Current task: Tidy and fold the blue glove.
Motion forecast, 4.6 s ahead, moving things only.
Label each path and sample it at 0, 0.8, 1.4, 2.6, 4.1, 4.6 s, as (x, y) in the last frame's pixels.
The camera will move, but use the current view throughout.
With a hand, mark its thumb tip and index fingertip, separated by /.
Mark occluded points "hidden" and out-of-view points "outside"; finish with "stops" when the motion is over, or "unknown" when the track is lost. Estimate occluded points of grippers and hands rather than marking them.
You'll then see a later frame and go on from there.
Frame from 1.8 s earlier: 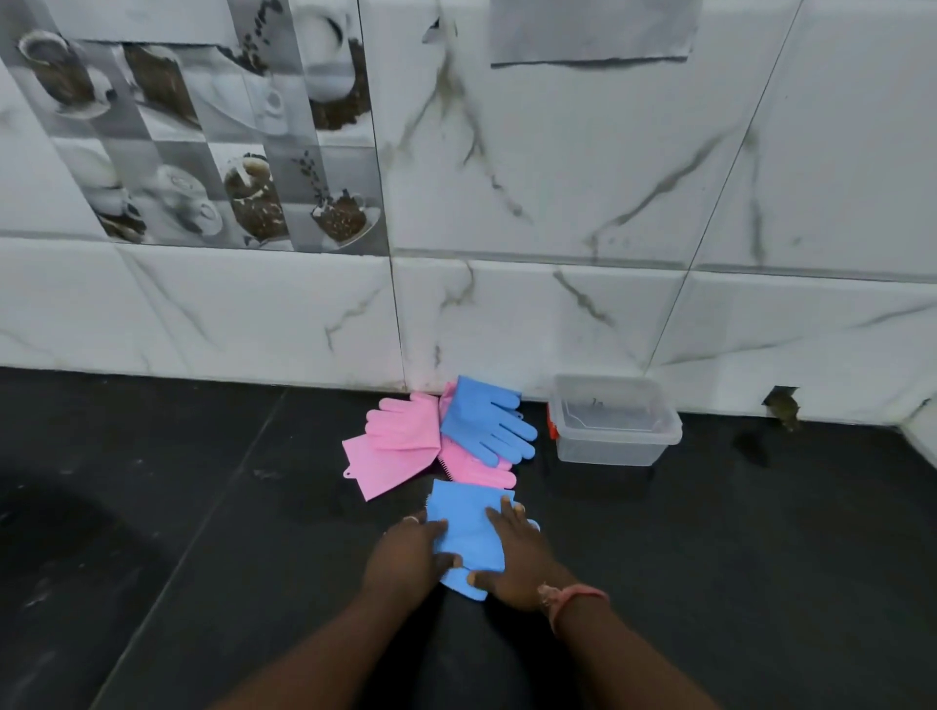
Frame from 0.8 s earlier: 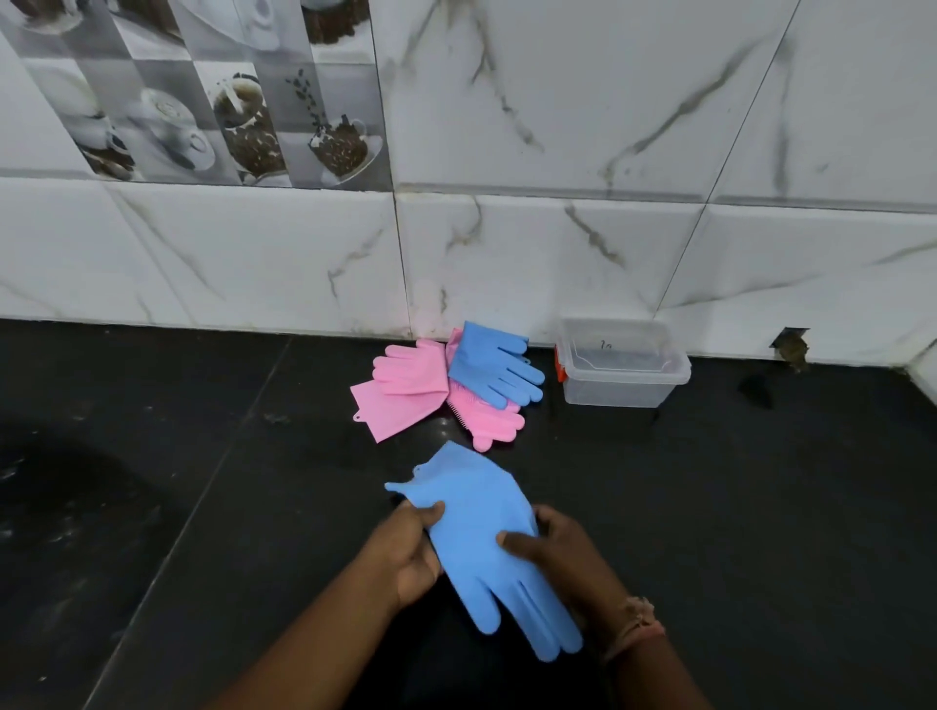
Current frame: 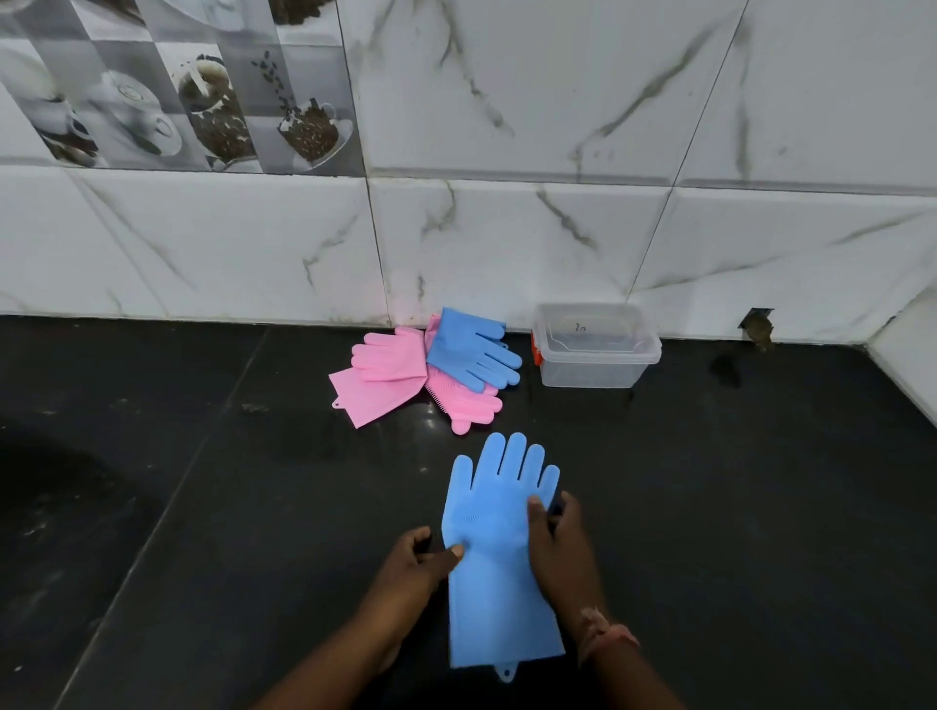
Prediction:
blue rubber glove: (498, 556) (492, 551) (497, 536) (497, 536) (458, 554) (488, 549)
blue rubber glove: (470, 348) (470, 348) (469, 339) (562, 387) (501, 548) (496, 543)
left hand: (463, 551)/(444, 542) (474, 491)/(448, 447) (468, 480)/(434, 441) (462, 474)/(432, 447) (464, 525)/(455, 509) (468, 515)/(469, 482)
right hand: (530, 501)/(542, 490) (514, 479)/(543, 444) (474, 375)/(477, 369) (624, 375)/(631, 371) (528, 509)/(533, 504) (523, 516)/(528, 480)

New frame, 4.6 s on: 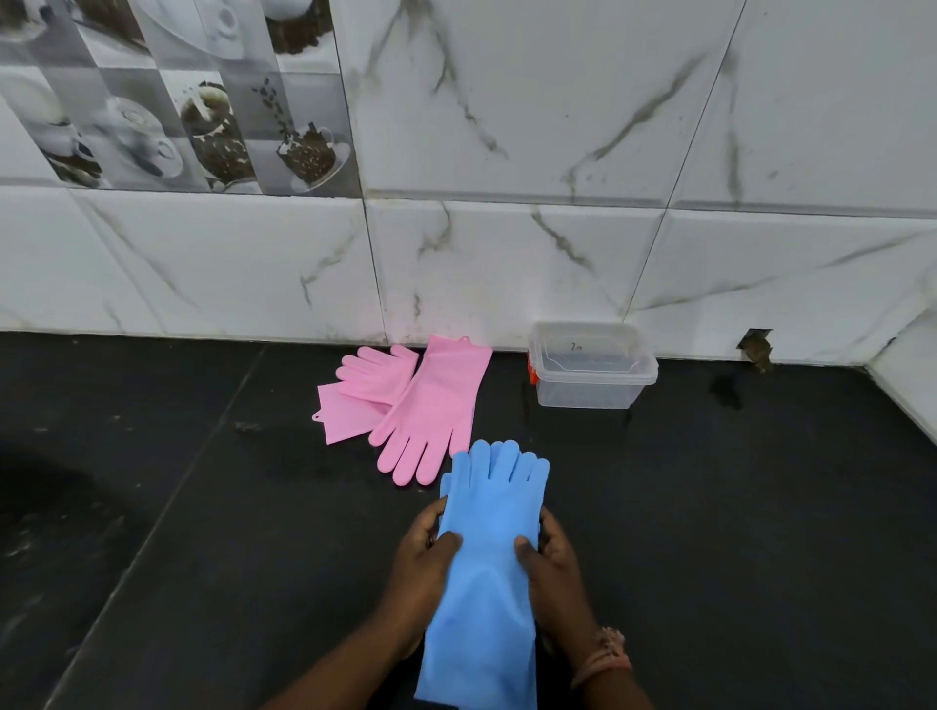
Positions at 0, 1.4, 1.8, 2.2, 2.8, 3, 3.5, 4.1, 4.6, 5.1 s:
left hand: (459, 538)/(461, 504) (449, 564)/(464, 528) (458, 593)/(423, 547) (436, 653)/(423, 618) (434, 643)/(413, 649) (445, 616)/(426, 611) (451, 565)/(441, 533) (461, 558)/(457, 509) (415, 582)/(442, 567) (430, 602)/(445, 584)
right hand: (515, 539)/(521, 502) (517, 531)/(535, 493) (514, 572)/(536, 541) (522, 656)/(535, 629) (520, 654)/(538, 650) (518, 607)/(540, 613) (531, 543)/(529, 527) (521, 542)/(516, 512) (547, 611)/(522, 586) (546, 606)/(523, 590)

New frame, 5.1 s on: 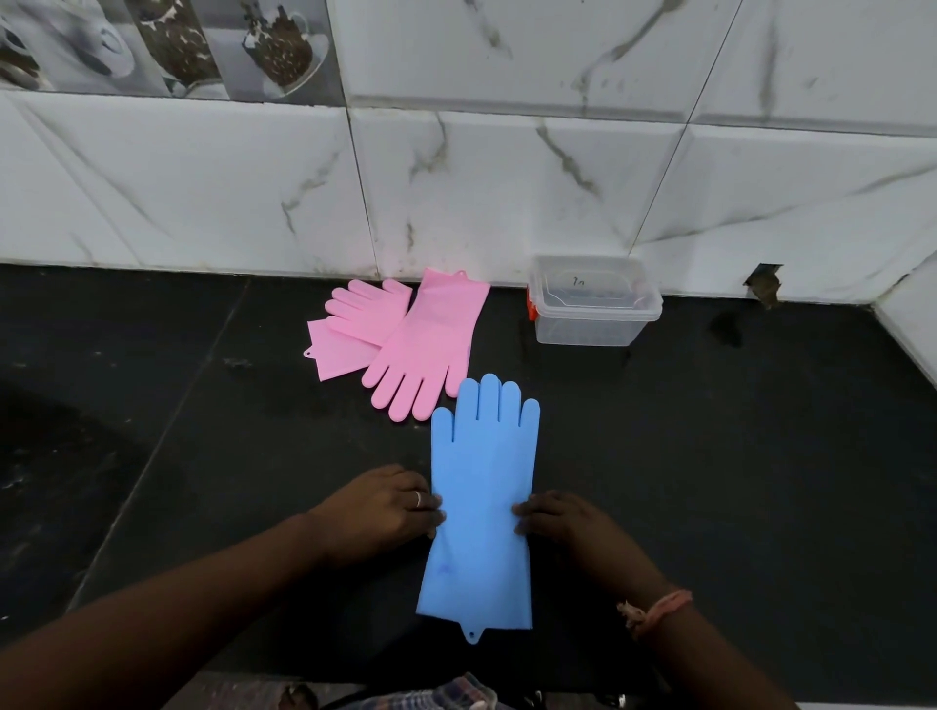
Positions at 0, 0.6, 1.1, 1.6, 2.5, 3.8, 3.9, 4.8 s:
blue rubber glove: (480, 508) (478, 509) (515, 475) (484, 514) (496, 498) (522, 493) (520, 491) (583, 398)
blue rubber glove: (480, 508) (478, 509) (515, 475) (484, 514) (496, 498) (522, 493) (520, 491) (583, 398)
left hand: (428, 531)/(443, 514) (437, 532)/(437, 520) (435, 409)/(483, 404) (412, 495)/(414, 489) (390, 472)/(389, 468) (502, 497)/(509, 464) (496, 488)/(503, 461) (590, 468)/(601, 433)
right hand: (541, 534)/(518, 519) (532, 544)/(513, 533) (515, 430)/(529, 416) (439, 471)/(438, 447) (443, 496)/(473, 453) (556, 495)/(558, 459) (557, 492)/(557, 456) (641, 390)/(571, 393)

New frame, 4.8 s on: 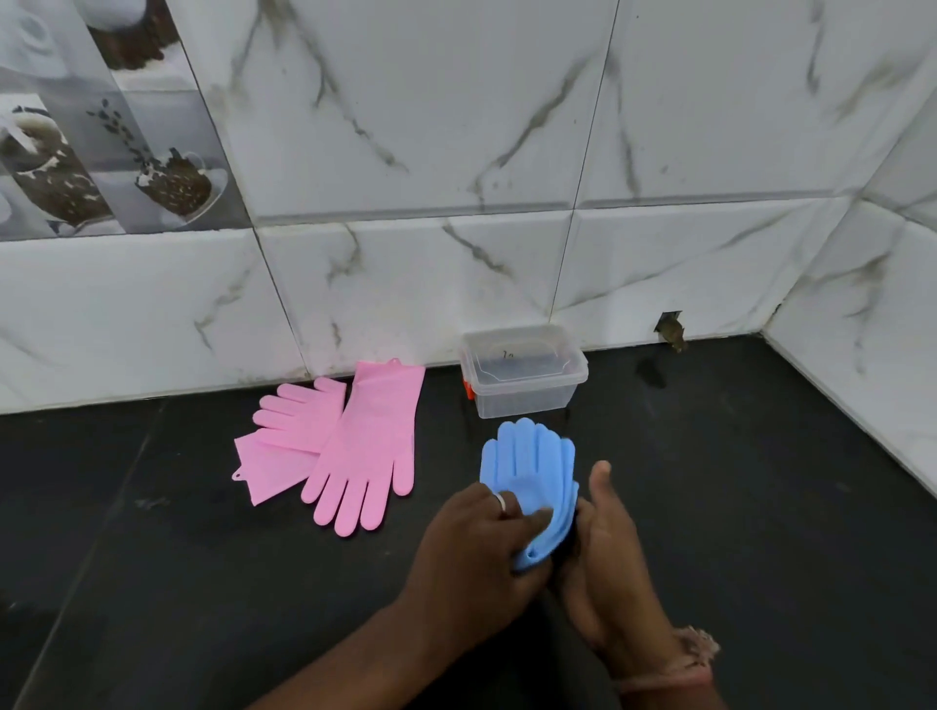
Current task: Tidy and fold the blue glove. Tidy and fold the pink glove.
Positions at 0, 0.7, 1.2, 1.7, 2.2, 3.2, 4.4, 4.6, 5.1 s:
blue rubber glove: (530, 483) (516, 555) (552, 490) (564, 482) stops
blue rubber glove: (530, 483) (516, 555) (552, 490) (564, 482) stops
pink rubber glove: (370, 444) (370, 444) (370, 444) (380, 432) (379, 517) (408, 585) (398, 540) stops
pink rubber glove: (288, 438) (288, 438) (288, 438) (288, 438) (288, 438) (288, 438) (288, 434) (294, 412) (406, 491)
left hand: (548, 563)/(553, 520) (495, 511)/(509, 519) (538, 464)/(531, 470) (391, 489)/(363, 469) (367, 482)/(371, 495) (377, 573)/(359, 571) (290, 506)/(274, 482) (274, 490)/(256, 471) (322, 476)/(341, 475)
right hand: (581, 468)/(517, 482) (551, 508)/(534, 499) (582, 458)/(586, 458) (466, 461)/(471, 444) (409, 493)/(414, 454) (429, 525)/(470, 483) (318, 446)/(315, 432) (301, 383)/(296, 372) (370, 389)/(354, 383)

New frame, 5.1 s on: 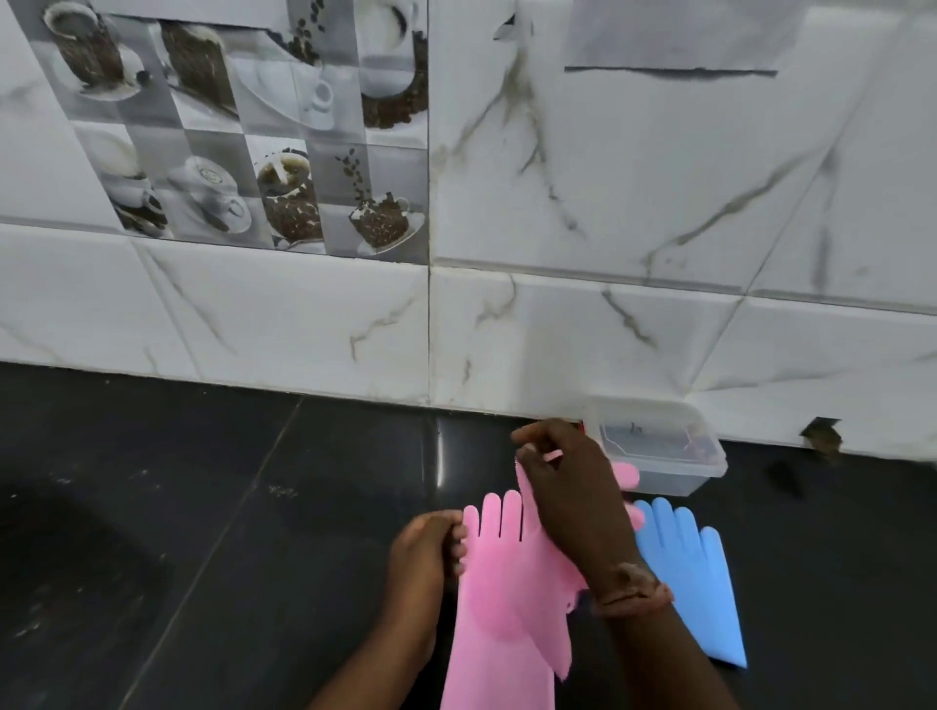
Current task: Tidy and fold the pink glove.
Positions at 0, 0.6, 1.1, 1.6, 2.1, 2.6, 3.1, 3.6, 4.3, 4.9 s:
pink rubber glove: (495, 615) outside (507, 644) (505, 617) (501, 614) (498, 627) (501, 623) (501, 626) stops
pink rubber glove: (549, 564) (499, 622) (503, 633) (508, 612) (507, 617) (504, 633) (507, 637) (507, 643) stops
left hand: (453, 517)/(471, 521) (491, 589)/(521, 576) (494, 591)/(494, 572) (495, 565)/(495, 554) (494, 571)/(496, 563) (492, 566)/(477, 553) outside/(454, 697) outside (548, 558)/(529, 538) (552, 547)/(527, 530)
right hand: (529, 448)/(517, 439) (523, 569)/(562, 564) (530, 593)/(537, 577) (546, 575)/(544, 561) (545, 587)/(550, 572) (530, 576)/(552, 579) outside/(549, 701) outside (544, 687)/(529, 632) (556, 697)/(534, 677)

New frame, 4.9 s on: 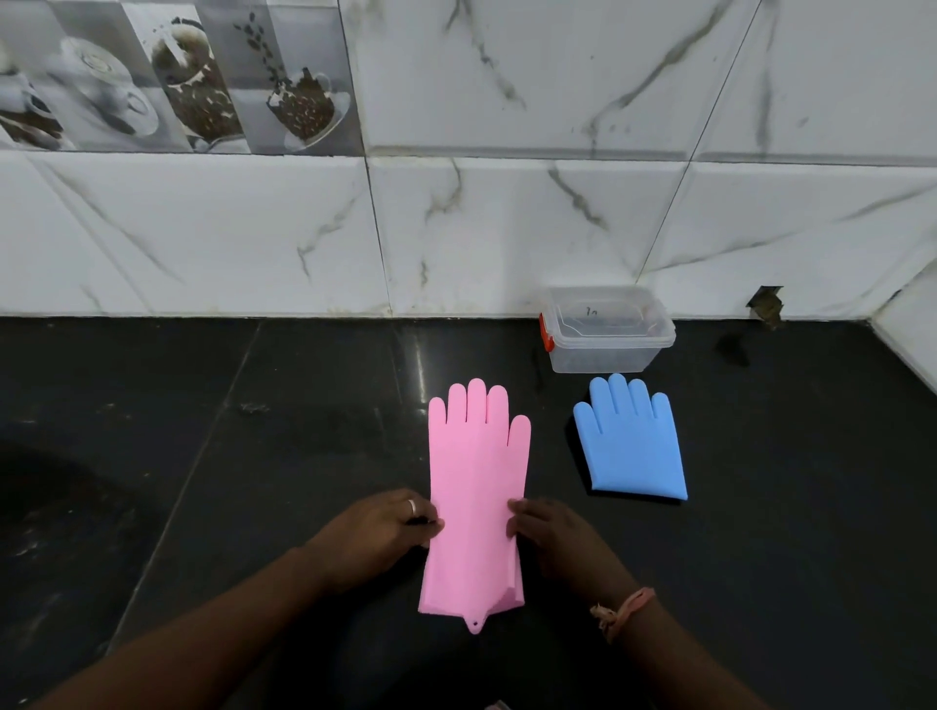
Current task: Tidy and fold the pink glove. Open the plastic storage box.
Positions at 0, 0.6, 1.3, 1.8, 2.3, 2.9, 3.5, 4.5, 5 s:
pink rubber glove: (476, 505) (479, 439) (483, 430) (488, 426) (478, 434) (541, 406) (493, 452) (531, 430) (568, 455)
pink rubber glove: (476, 505) (479, 439) (483, 430) (488, 426) (478, 434) (541, 406) (493, 452) (531, 430) (568, 455)
left hand: (513, 419)/(490, 410) (423, 469)/(415, 496) (421, 473)/(425, 465) (442, 420)/(441, 440) (464, 423)/(463, 421) (505, 426)/(526, 425) (477, 454)/(473, 447) (497, 430)/(467, 425) (457, 446)/(460, 442)
right hand: (523, 537)/(503, 526) (517, 459)/(516, 468) (511, 441)/(520, 466) (510, 436)/(534, 429) (503, 447)/(520, 451) (541, 415)/(535, 414) (520, 441)/(519, 435) (561, 423)/(568, 413) (590, 331)/(580, 345)

